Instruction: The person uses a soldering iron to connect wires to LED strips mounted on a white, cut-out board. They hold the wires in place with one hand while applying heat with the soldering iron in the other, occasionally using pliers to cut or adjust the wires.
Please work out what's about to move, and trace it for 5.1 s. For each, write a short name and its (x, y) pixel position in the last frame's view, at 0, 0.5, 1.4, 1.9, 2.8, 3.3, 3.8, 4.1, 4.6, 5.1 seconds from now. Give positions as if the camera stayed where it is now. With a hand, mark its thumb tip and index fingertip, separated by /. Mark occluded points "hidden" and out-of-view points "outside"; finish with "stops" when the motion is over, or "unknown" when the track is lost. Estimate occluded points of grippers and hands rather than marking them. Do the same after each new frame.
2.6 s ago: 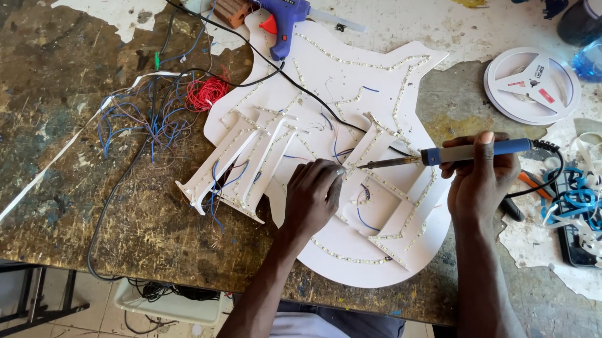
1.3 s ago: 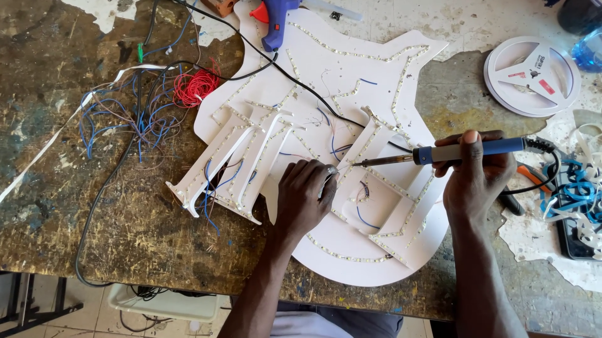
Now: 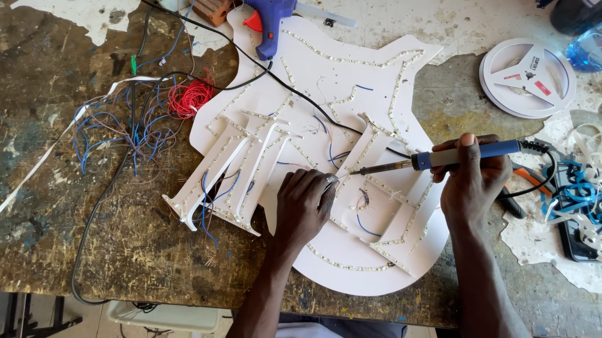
blue and grey soldering iron: (440, 158) (440, 159) (440, 158) (441, 158) (442, 158) (441, 158) (445, 157) (467, 155) (466, 159) (462, 158)
left hand: (333, 183)/(333, 182) (333, 181)/(333, 179) (337, 184)/(337, 180) (337, 184)/(339, 181) (338, 181)/(339, 179) (338, 183)/(341, 178) (336, 182)/(339, 176) (338, 184)/(342, 173) (363, 184)/(366, 182) (362, 185)/(365, 185)
right hand: (470, 134)/(463, 155) (472, 137)/(465, 155) (475, 134)/(464, 153) (474, 133)/(463, 151) (476, 134)/(467, 151) (475, 133)/(465, 154) (482, 132)/(470, 149) (508, 129)/(492, 147) (507, 129)/(490, 146) (500, 130)/(487, 147)

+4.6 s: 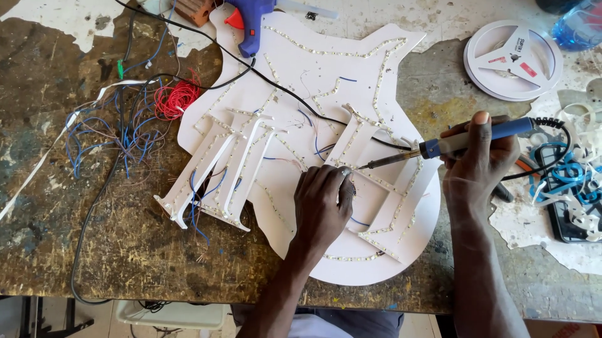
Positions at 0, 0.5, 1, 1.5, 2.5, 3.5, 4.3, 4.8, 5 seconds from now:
left hand: (345, 175)/(349, 173) (346, 176)/(348, 176) (347, 175)/(349, 178) (345, 177)/(349, 175) (345, 183)/(349, 172) (345, 181)/(351, 169) (346, 174)/(347, 162) (341, 166)/(335, 173) (340, 169)/(334, 175)

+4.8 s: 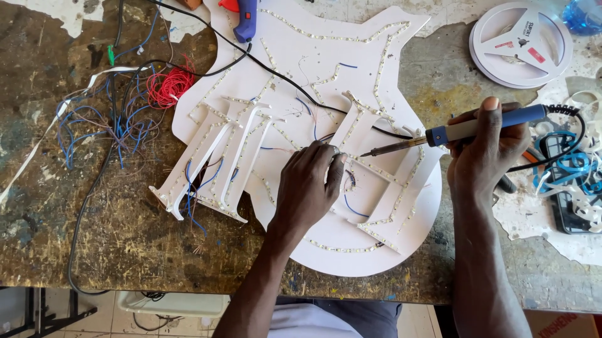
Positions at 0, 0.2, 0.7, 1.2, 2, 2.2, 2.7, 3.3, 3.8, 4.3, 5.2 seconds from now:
left hand: (341, 157)/(334, 164) (340, 160)/(334, 166) (343, 158)/(346, 159) (341, 158)/(345, 160) (338, 160)/(344, 162) (337, 161)/(342, 164) (338, 160)/(342, 164) (340, 161)/(344, 164) stops

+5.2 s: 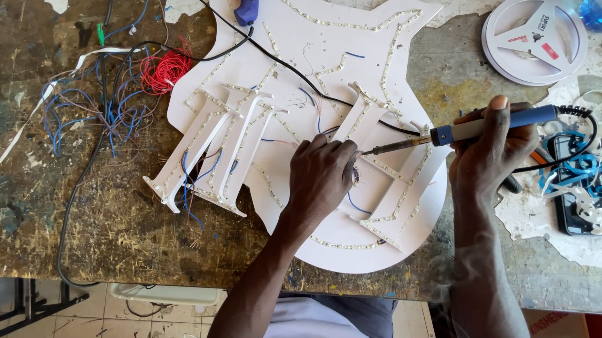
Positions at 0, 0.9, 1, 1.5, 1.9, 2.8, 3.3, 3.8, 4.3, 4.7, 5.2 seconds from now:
blue and grey soldering iron: (459, 131) (462, 131) (462, 131) (466, 129) (471, 121) (489, 122) (452, 135) (386, 169) (360, 187) (317, 179) (310, 122)
left hand: (349, 157)/(353, 159) (345, 159)/(353, 158) (346, 156)/(354, 156) (346, 156)/(353, 157) (342, 151)/(346, 150) (292, 178)/(296, 173) (270, 202)/(272, 200) (264, 233)/(263, 227) (291, 260)/(259, 219) (224, 242)/(209, 226) (161, 95)/(167, 76)
right hand: (502, 99)/(490, 117) (504, 98)/(491, 120) (505, 97)/(485, 119) (509, 97)/(501, 115) (520, 96)/(488, 124) (531, 118)/(514, 124) (490, 127)/(468, 131) (418, 168)/(411, 175) (388, 196)/(380, 189) (344, 197)/(338, 186) (341, 137)/(332, 132)

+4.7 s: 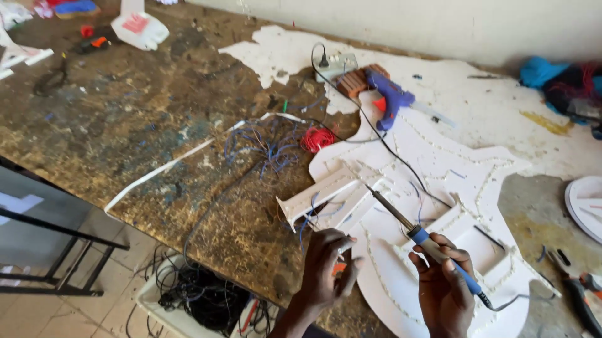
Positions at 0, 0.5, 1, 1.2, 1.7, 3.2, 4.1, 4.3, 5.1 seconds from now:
blue and grey soldering iron: (427, 244) (434, 202) (484, 211) (526, 208) (537, 225) (475, 223) (468, 222) (473, 224) (480, 223)
coil of red wire: (317, 139) (321, 137) (353, 166) (416, 209) (445, 236) (386, 230) stops
left hand: (358, 258)/(353, 242) (307, 152)/(318, 142) (337, 177)/(336, 166) (398, 215)/(401, 205) (428, 242)/(434, 236) (437, 241)/(439, 241) (437, 248)/(441, 242) (435, 249)/(438, 247) (426, 247)/(431, 244)
right hand: (447, 265)/(445, 254) (456, 220)/(451, 214) (472, 231)/(462, 225) (490, 231)/(491, 215) (502, 243)/(497, 237) (450, 241)/(448, 238) (448, 243)/(447, 243) (448, 243)/(446, 241) (457, 245)/(452, 234)

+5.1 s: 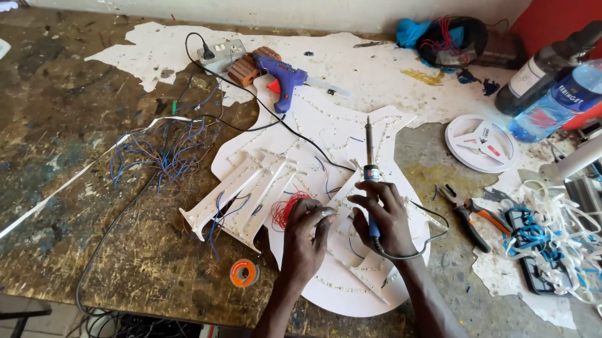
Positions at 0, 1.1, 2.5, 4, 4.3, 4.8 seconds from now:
blue and grey soldering iron: (372, 180) (402, 175) (437, 167) (394, 170) (396, 171) (383, 179)
coil of red wire: (288, 210) (288, 209) (291, 202) (273, 211) stops
left hand: (330, 217)/(335, 213) (326, 215)/(326, 214) (314, 224)/(317, 202) (314, 215)/(316, 223) (314, 216)/(316, 221) (314, 218)/(318, 214)
right hand: (357, 207)/(351, 197) (383, 192)/(378, 195) (410, 182)/(408, 183) (374, 188)/(372, 182) (385, 184)/(382, 179) (369, 199)/(363, 190)

